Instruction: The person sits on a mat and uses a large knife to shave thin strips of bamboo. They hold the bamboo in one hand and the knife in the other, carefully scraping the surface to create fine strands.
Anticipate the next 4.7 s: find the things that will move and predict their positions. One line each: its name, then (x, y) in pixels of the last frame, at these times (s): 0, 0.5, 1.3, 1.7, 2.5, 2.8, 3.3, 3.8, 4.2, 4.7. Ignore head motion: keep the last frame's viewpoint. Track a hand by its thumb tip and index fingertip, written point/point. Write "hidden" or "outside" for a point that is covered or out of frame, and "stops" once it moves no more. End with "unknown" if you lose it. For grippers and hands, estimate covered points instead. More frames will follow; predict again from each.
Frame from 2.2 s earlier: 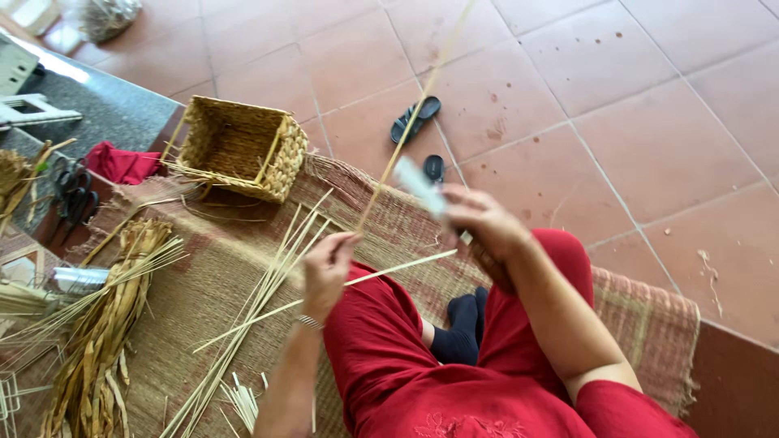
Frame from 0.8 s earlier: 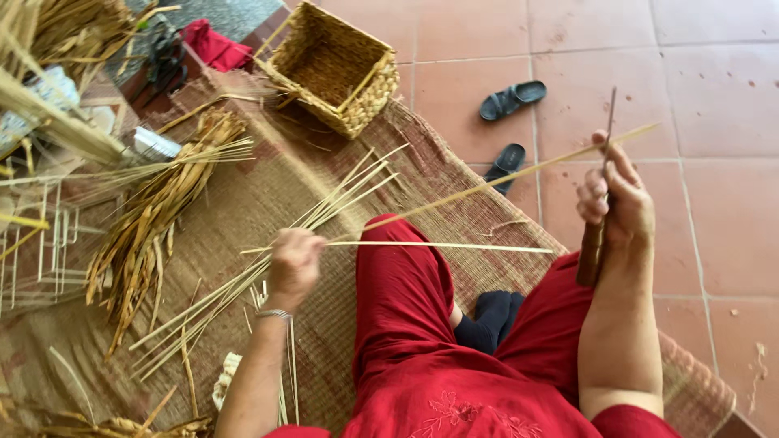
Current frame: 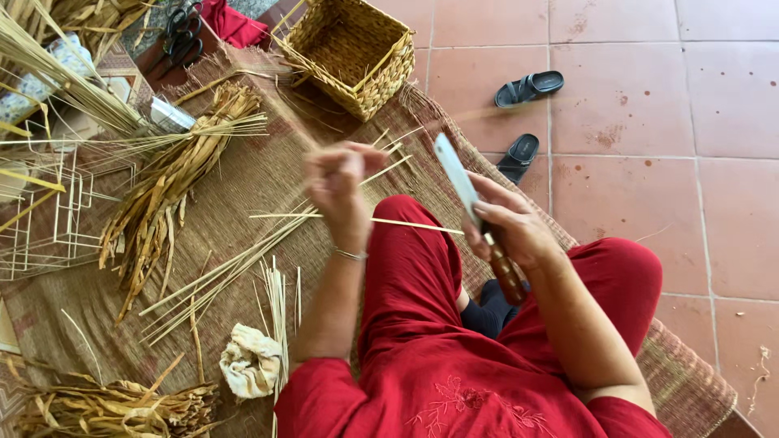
large knife with wooden handle: (480, 217) (504, 204) (501, 212) (575, 196) (604, 185) (482, 224) (531, 206) (617, 183) (495, 218) (551, 201)
long thin bamboo strip: (396, 140) (512, 162) (526, 175) (483, 198) (413, 208) (448, 211) (454, 212) (382, 217) (451, 208) (435, 212)
left hand: (354, 153)/(357, 156) (447, 211)/(454, 209) (451, 207)/(450, 204) (410, 216)/(409, 217) (422, 208)/(424, 207) (456, 207)/(461, 207) (433, 221)/(438, 219) (384, 223)/(388, 220) (435, 214)/(436, 211) (425, 217)/(421, 219)
right hand: (481, 202)/(458, 172) (502, 190)/(484, 166) (504, 199)/(494, 188) (582, 179)/(577, 170) (601, 170)/(592, 163) (484, 213)/(473, 195) (530, 192)/(522, 185) (615, 169)/(608, 158) (493, 205)/(486, 195) (553, 186)/(551, 177)

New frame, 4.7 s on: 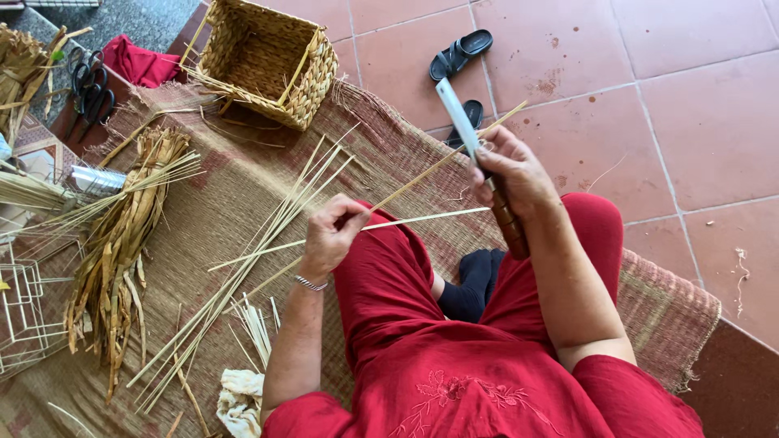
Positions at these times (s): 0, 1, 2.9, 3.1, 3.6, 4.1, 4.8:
large knife with wooden handle: (482, 165) (433, 189) (483, 150) (480, 150) (471, 146) (456, 147) (490, 138)
long thin bamboo strip: (375, 208) (373, 213) (199, 166) stops
long thin bamboo strip: (365, 227) (365, 227) (365, 227) (333, 199) (364, 106) (414, 115) (412, 123)
left hand: (370, 214)/(368, 216) (389, 204)/(390, 201) (330, 140)/(335, 132) (417, 207)/(415, 200) (377, 135)/(380, 132) (422, 128)/(424, 123) (386, 158)/(389, 159)
right hand: (479, 150)/(477, 142) (431, 177)/(423, 172) (480, 130)/(470, 121) (477, 131)/(467, 120) (472, 130)/(460, 109) (455, 130)/(444, 109) (492, 117)/(488, 101)

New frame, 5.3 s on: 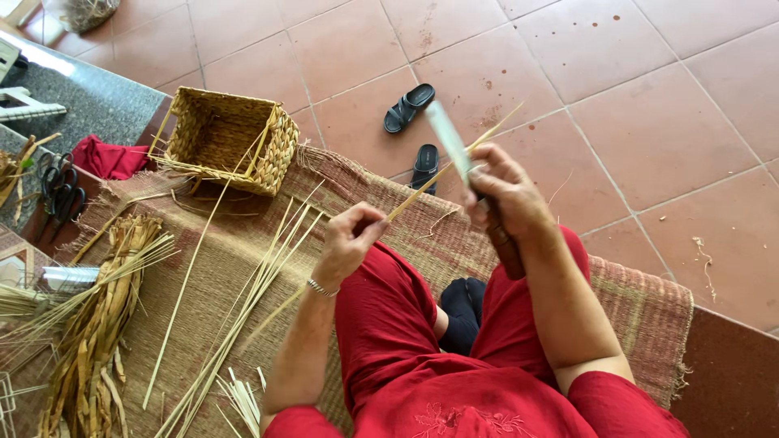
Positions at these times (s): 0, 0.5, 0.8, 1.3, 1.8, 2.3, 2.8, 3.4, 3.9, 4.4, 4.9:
large knife with wooden handle: (475, 187) (535, 155) (432, 214) (454, 187) (420, 215) (446, 194) (433, 211) (419, 221) (410, 233) (503, 162) (476, 185)
long thin bamboo strip: (387, 219) (347, 241) (370, 213) (405, 183) (394, 203) (355, 243) (334, 275) (326, 276) (332, 271) (271, 280) (90, 169)
left hand: (385, 223)/(386, 224) (354, 234)/(356, 233) (377, 204)/(380, 203) (368, 220)/(364, 215) (380, 225)/(382, 223) (354, 250)/(355, 248) (365, 245)/(368, 242) (356, 250)/(358, 247) (358, 248)/(361, 243) (296, 244)/(299, 243) (141, 127)/(114, 124)
right hand: (471, 174)/(465, 160) (531, 133)/(525, 121) (435, 197)/(419, 179) (445, 179)/(431, 151) (413, 204)/(400, 196) (441, 179)/(434, 172) (429, 197)/(422, 188) (416, 207)/(407, 205) (409, 218)/(398, 206) (502, 139)/(485, 127) (478, 171)/(452, 150)

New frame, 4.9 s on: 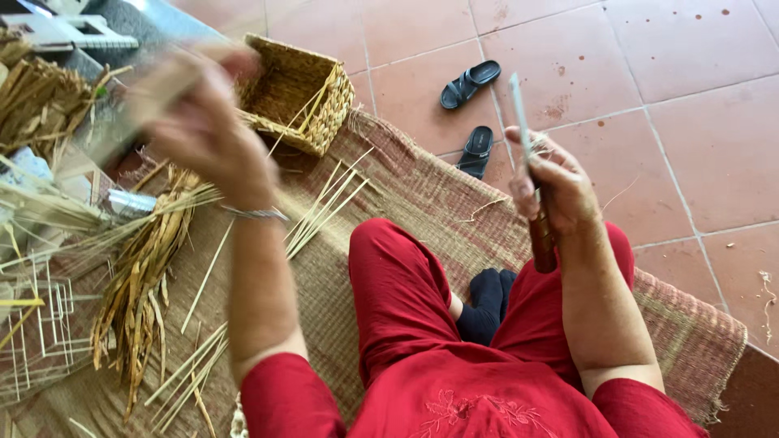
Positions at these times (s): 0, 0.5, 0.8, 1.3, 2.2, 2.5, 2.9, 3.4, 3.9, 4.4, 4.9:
large knife with wooden handle: (531, 173) (472, 193) (474, 195) (476, 198) (452, 209) (486, 190) (476, 193) (529, 162) (483, 188) (478, 196) (471, 199)
long thin bamboo strip: (158, 97) (546, 123) (545, 121) (492, 147) (403, 209) (382, 222) (362, 239) (326, 259) (430, 183) (473, 161) (468, 166)
left hand: (209, 61)/(185, 55) (409, 183)/(417, 180) (423, 180)/(415, 174) (416, 208)/(416, 206) (416, 202)/(418, 199) (388, 220)/(391, 221) (384, 224)/(387, 217) (381, 220)/(382, 217) (397, 204)/(401, 196) (392, 211)/(394, 207) (398, 217)/(400, 213)
right hand: (536, 159)/(510, 132) (467, 177)/(456, 159) (468, 180)/(458, 165) (471, 180)/(463, 170) (447, 194)/(438, 183) (484, 172)/(478, 163) (474, 176)/(470, 169) (525, 144)/(514, 132) (483, 175)/(475, 155) (480, 184)/(463, 159) (468, 186)/(458, 171)

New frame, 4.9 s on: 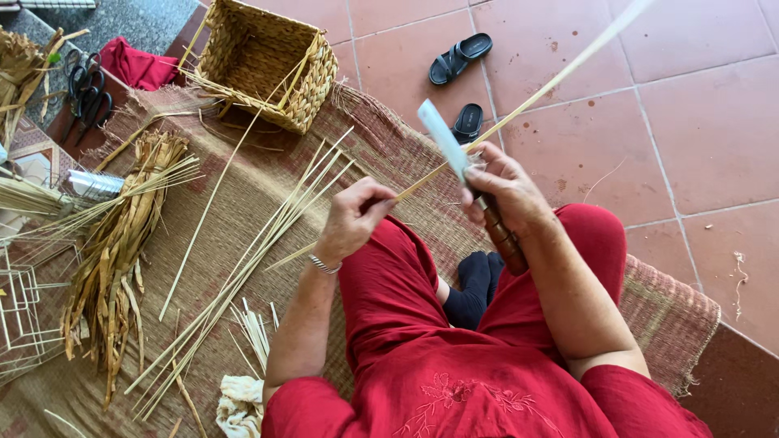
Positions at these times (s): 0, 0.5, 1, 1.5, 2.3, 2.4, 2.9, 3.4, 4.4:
large knife with wooden handle: (471, 185) (525, 161) (469, 179) (503, 181) (569, 196) (555, 196) (516, 185) (427, 131) (428, 142)
long thin bamboo strip: (469, 150) (435, 171) (390, 217) (392, 210) (404, 166) (405, 165) (417, 168) (368, 106) (365, 73)
left hand: (394, 203)/(395, 199) (321, 233)/(323, 230) (379, 218)/(372, 184) (432, 191)/(429, 191) (496, 141)/(491, 124) (516, 142)/(503, 116) (502, 124)/(486, 141) (410, 87)/(403, 107) (406, 93)/(399, 107)
right hand: (469, 171)/(459, 155) (529, 142)/(524, 127) (470, 167)/(464, 153) (509, 166)/(498, 148) (574, 177)/(613, 140) (558, 181)/(596, 141) (540, 155)/(530, 157) (486, 169)/(485, 176) (551, 150)/(571, 121)

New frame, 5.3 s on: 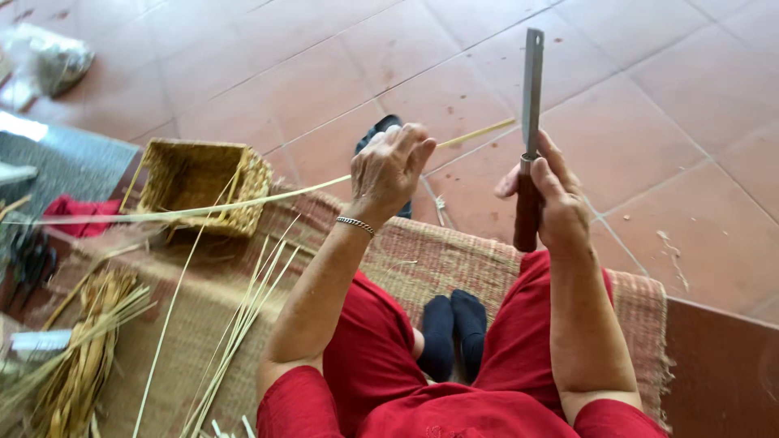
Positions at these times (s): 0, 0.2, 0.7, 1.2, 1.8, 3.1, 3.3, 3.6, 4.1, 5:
large knife with wooden handle: (529, 144) (534, 168) (522, 187) (539, 212) (515, 221) (525, 244) (525, 245) (520, 244) (511, 235) (539, 218)
long thin bamboo strip: (286, 195) (294, 186) (371, 171) (379, 168) (376, 178) (395, 181) (395, 181) (397, 183) (412, 190) (417, 202)
left hand: (434, 146)/(418, 138) (443, 156)/(420, 162) (488, 173)/(485, 163) (494, 198)/(497, 189) (487, 206)/(485, 194) (490, 229)/(496, 217) (489, 231)/(496, 220) (489, 232)/(494, 220) (491, 233)/(492, 216) (478, 213)/(479, 206)
right hand: (534, 163)/(524, 130) (553, 182)/(535, 142) (540, 193)/(509, 168) (563, 222)/(519, 194) (540, 224)/(499, 205) (550, 252)/(507, 249) (551, 253)/(507, 253) (547, 254)/(507, 245) (534, 249)/(505, 222) (560, 232)/(498, 214)

